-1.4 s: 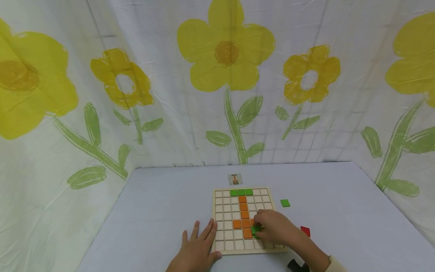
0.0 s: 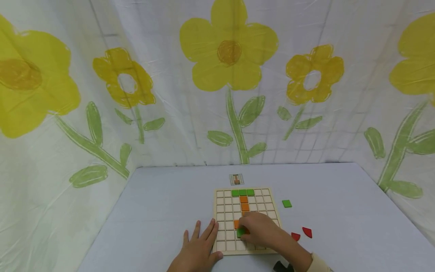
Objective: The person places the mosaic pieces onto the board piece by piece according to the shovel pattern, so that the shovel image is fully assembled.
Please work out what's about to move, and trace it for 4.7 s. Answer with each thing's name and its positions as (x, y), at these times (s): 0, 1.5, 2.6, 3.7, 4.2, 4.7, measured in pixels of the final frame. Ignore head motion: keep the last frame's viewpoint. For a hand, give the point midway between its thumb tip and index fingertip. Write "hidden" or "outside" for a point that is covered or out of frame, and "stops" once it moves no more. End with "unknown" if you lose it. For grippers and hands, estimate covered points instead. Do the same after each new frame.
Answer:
green square tile: (287, 203) (287, 203) (286, 203) (286, 209) (288, 218) (290, 224)
right hand: (237, 237) (239, 240) (280, 205) (283, 213) (283, 222) (284, 227)

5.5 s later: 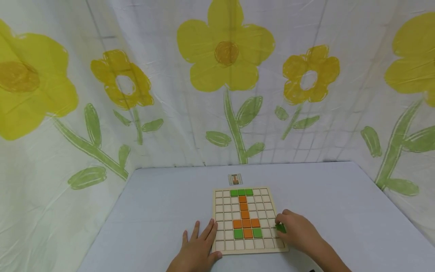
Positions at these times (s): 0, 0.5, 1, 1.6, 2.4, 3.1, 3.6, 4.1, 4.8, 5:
green square tile: (281, 227) (272, 233) (261, 239) (254, 242) (249, 244) stops
right hand: (274, 231) (265, 237) (255, 244) (247, 246) (245, 248) (259, 248) (292, 243) (290, 241) (290, 243) (287, 243)

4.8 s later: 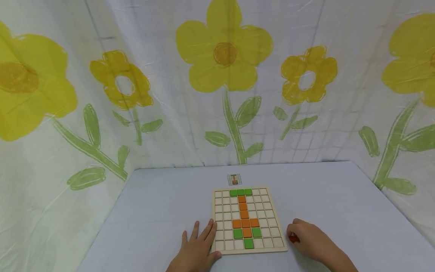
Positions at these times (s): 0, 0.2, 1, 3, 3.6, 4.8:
red quarter-circle tile: (294, 238) (291, 238) (276, 237) (239, 244) stops
right hand: (289, 242) (286, 243) (270, 242) (236, 250) (236, 248) (241, 252)

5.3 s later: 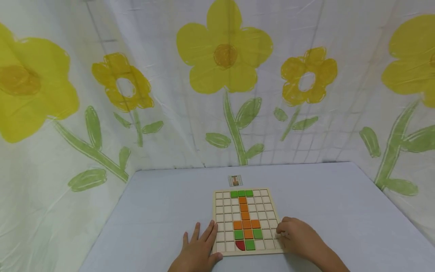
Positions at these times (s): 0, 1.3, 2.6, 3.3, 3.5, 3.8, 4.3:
red quarter-circle tile: hidden (302, 231) (297, 234) (286, 239) (282, 242) (277, 244) (267, 246)
right hand: (276, 238) (296, 237) (292, 239) (280, 245) (277, 247) (271, 249) (260, 251)

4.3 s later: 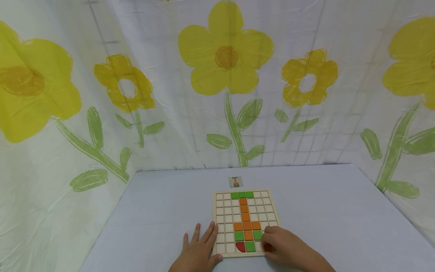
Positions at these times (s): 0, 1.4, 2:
red quarter-circle tile: (268, 247) (259, 246) (259, 246)

